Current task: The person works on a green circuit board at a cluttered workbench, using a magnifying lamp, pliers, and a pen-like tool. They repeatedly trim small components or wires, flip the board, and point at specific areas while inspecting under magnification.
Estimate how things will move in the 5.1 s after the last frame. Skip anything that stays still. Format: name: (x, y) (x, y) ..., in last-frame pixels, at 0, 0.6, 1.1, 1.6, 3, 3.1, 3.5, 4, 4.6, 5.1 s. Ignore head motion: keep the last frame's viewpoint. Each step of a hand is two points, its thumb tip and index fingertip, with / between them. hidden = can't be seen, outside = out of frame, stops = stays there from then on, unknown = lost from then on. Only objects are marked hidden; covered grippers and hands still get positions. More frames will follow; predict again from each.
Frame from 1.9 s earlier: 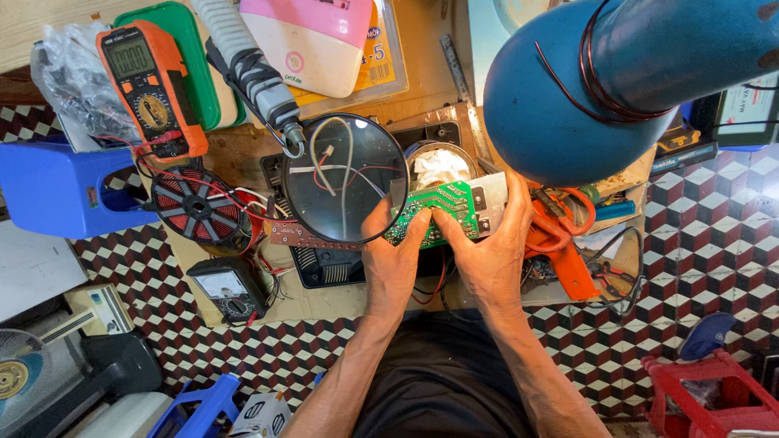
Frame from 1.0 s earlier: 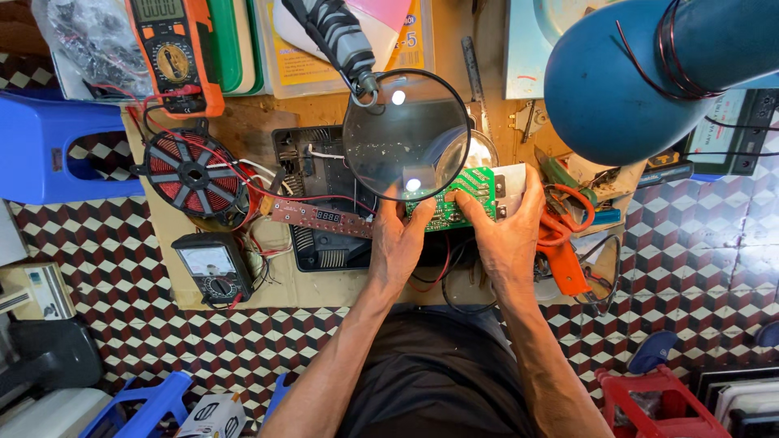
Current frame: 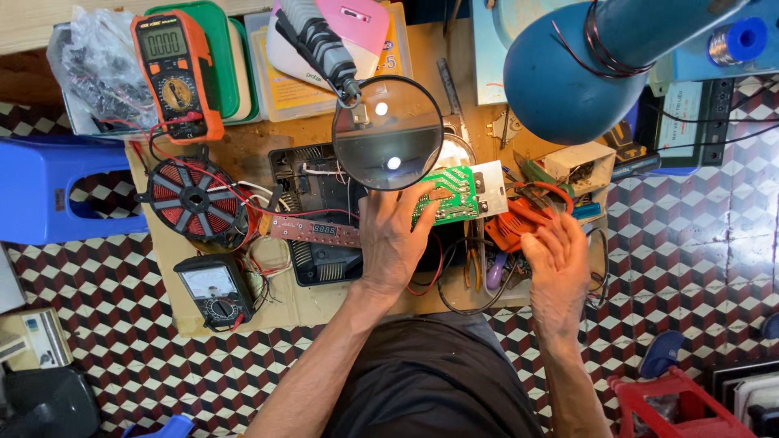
green circuit board with metal heatsink: (453, 195) (467, 180) (468, 174) (469, 174) (450, 200) stops
orange-handled scissors: (536, 204) (536, 204) (536, 204) (536, 204) (536, 204) (536, 204) (536, 204) (536, 204) (562, 226) (581, 244)
small piece of thin wire: hidden hidden hidden hidden (448, 225) (449, 224) (459, 225) (469, 214) (493, 176) (539, 167)
left hand: (436, 208)/(430, 188) (444, 189)/(439, 180) (445, 185)/(442, 180) (444, 187)/(445, 181) (424, 227)/(427, 203) (427, 229)/(427, 206) (444, 235)/(447, 223) (451, 221)/(457, 209) (483, 187)/(483, 178) (529, 173)/(531, 165)
right hand: (528, 239)/(563, 215) (505, 210)/(511, 192) (503, 206)/(505, 187) (500, 205)/(504, 185) (469, 225)/(462, 226) (470, 226)/(463, 227) (470, 226)/(461, 226) (527, 225)/(534, 217) (569, 241)/(581, 250) (576, 255)/(560, 266)

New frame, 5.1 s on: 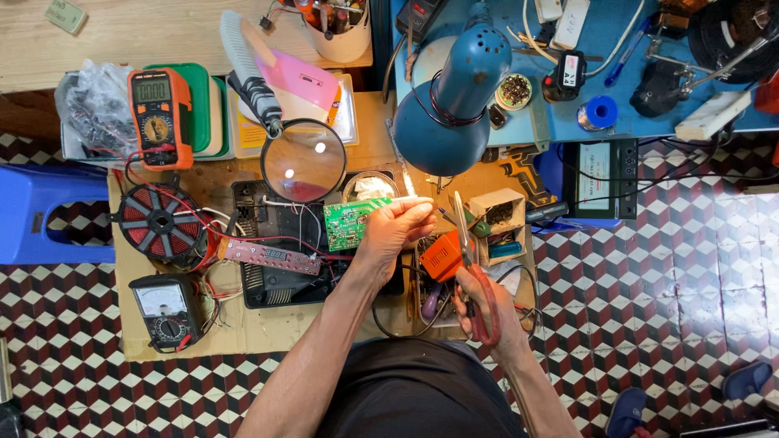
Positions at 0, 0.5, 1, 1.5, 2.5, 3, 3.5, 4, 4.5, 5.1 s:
orange-handled scissors: (472, 268) (465, 260) (457, 258) (457, 256) (457, 257) (459, 259) (463, 268) (461, 274) stops
small piece of thin wire: (435, 203) (441, 201) (440, 199) (437, 200) (438, 199) (442, 203) (448, 213) (447, 218) (447, 222) (446, 229)
left hand: (425, 206)/(431, 203) (429, 202)/(434, 201) (427, 201)/(434, 200) (425, 202)/(432, 200) (425, 202)/(432, 198) (429, 204)/(436, 201) (435, 212)/(443, 210) (434, 219)/(442, 215) (436, 224)/(443, 223) (436, 229)/(443, 226)
right hand: (465, 275)/(459, 288) (450, 269)/(445, 276) (439, 271)/(438, 274) (439, 271)/(439, 274) (440, 273)/(440, 272) (443, 281)/(448, 284) (445, 287)/(451, 290) (441, 292)/(452, 310) (444, 288)/(446, 293) (440, 289)/(442, 308)

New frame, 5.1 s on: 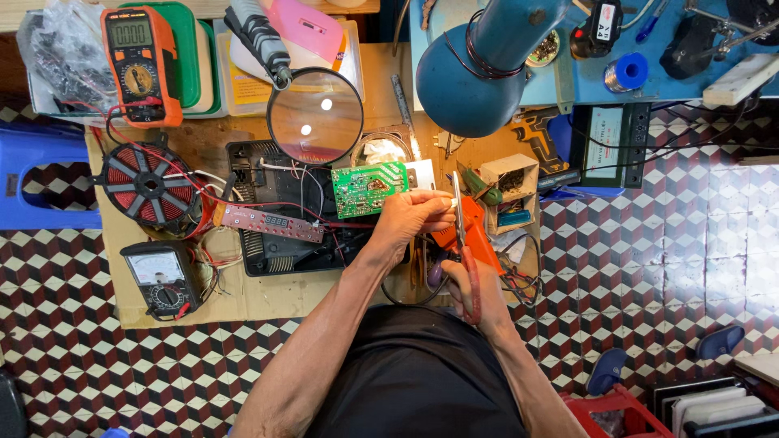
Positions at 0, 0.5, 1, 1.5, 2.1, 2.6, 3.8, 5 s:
orange-handled scissors: (465, 249) (475, 246) (476, 248) (472, 246) (471, 246) (470, 247) (455, 240) (466, 223)
small piece of thin wire: (454, 201) (449, 197) (446, 195) (443, 194) (443, 193) (442, 194) (420, 194) (429, 208)
left hand: (444, 200)/(450, 198) (441, 198)/(441, 186) (439, 197)/(433, 180) (437, 196)/(431, 181) (437, 196)/(430, 180) (436, 196)/(430, 182) (410, 203)/(413, 189) (418, 211)/(423, 212)
right hand: (447, 263)/(449, 281) (459, 266)/(456, 274) (461, 264)/(459, 275) (460, 263)/(459, 273) (457, 261)/(463, 277) (457, 260)/(455, 263) (434, 258)/(441, 271) (450, 234)/(476, 251)

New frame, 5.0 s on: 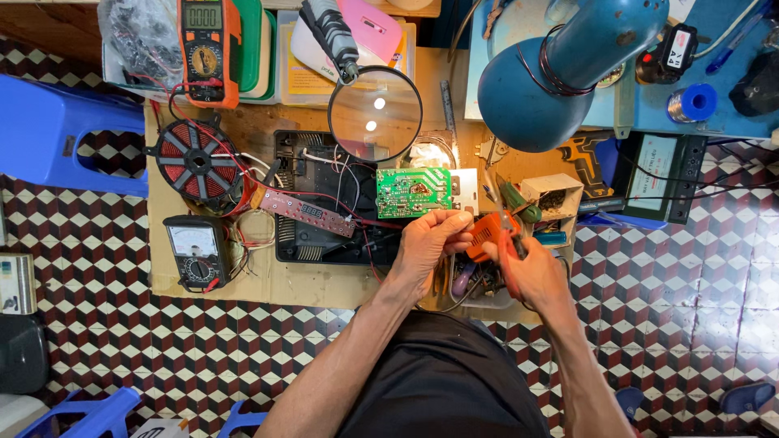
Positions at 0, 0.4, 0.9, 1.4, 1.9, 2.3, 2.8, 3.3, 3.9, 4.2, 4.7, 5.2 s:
orange-handled scissors: (504, 236) (515, 245) (506, 259) (508, 259) (506, 258) (505, 259) (507, 266) (510, 244) (502, 219) (516, 224) stops
small piece of thin wire: (472, 215) (464, 215) (493, 206) (494, 207) (493, 206) (492, 207) (493, 215) (477, 207) (431, 219) (435, 233) (423, 231) (418, 208)
left hand: (461, 217)/(464, 219) (453, 217)/(455, 216) (482, 205)/(489, 208) (482, 205)/(489, 208) (480, 205)/(488, 208) (479, 206)/(486, 211) (483, 211)/(488, 218) (466, 209)/(468, 206) (418, 222)/(420, 216) (418, 233)/(421, 227) (412, 234)/(415, 230) (405, 212)/(407, 219)
right hand: (487, 245)/(509, 265) (504, 255)/(496, 269) (502, 268)/(486, 283) (502, 268)/(492, 289) (502, 269)/(489, 289) (499, 270)/(490, 289) (490, 279)/(494, 298) (499, 251)/(517, 274) (485, 221)/(484, 218) (447, 240)/(443, 237) (433, 244)/(433, 234) (426, 223)/(428, 205)

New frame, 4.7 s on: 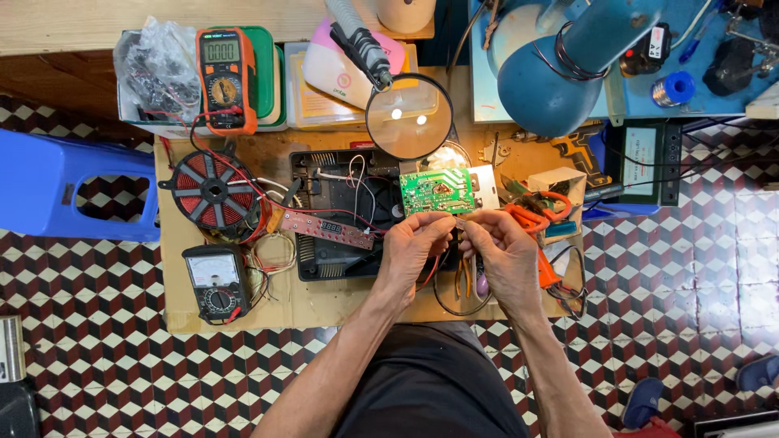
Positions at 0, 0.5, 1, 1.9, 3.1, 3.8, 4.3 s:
green circuit board with metal heatsink: (449, 191) (453, 189) (448, 201) (444, 207) stops
small piece of thin wire: (458, 218) (448, 197) (452, 183) (451, 182) (442, 185) hidden hidden
left hand: (448, 222)/(447, 219) (436, 204)/(437, 211) (402, 201)/(386, 199) (425, 194)/(413, 187) (428, 194)/(422, 188) stops
right hand: (471, 228)/(468, 219) (460, 210)/(459, 192) (460, 190)/(464, 174) (460, 192)/(465, 177) (451, 195)/(451, 179) stops

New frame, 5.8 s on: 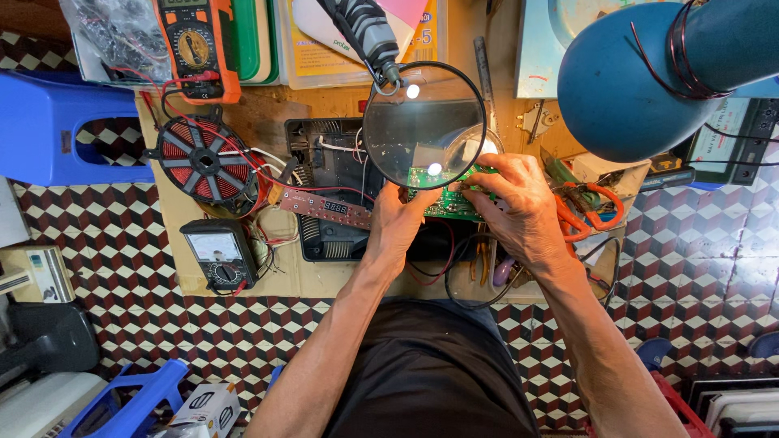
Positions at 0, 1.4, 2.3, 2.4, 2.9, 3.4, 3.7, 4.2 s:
green circuit board with metal heatsink: (455, 196) (457, 195) (464, 189) (465, 188) stops
left hand: (437, 188)/(430, 180) (451, 190)/(443, 170) (449, 187)/(440, 168) (449, 188)/(441, 170) (454, 184)/(450, 169) stops
right hand: (467, 196)/(466, 181) (467, 198)/(467, 179) (473, 208)/(485, 190) (471, 206)/(483, 187) (469, 205)/(477, 184) (506, 185)/(530, 165) (487, 179)/(523, 164) (479, 182)/(526, 161)

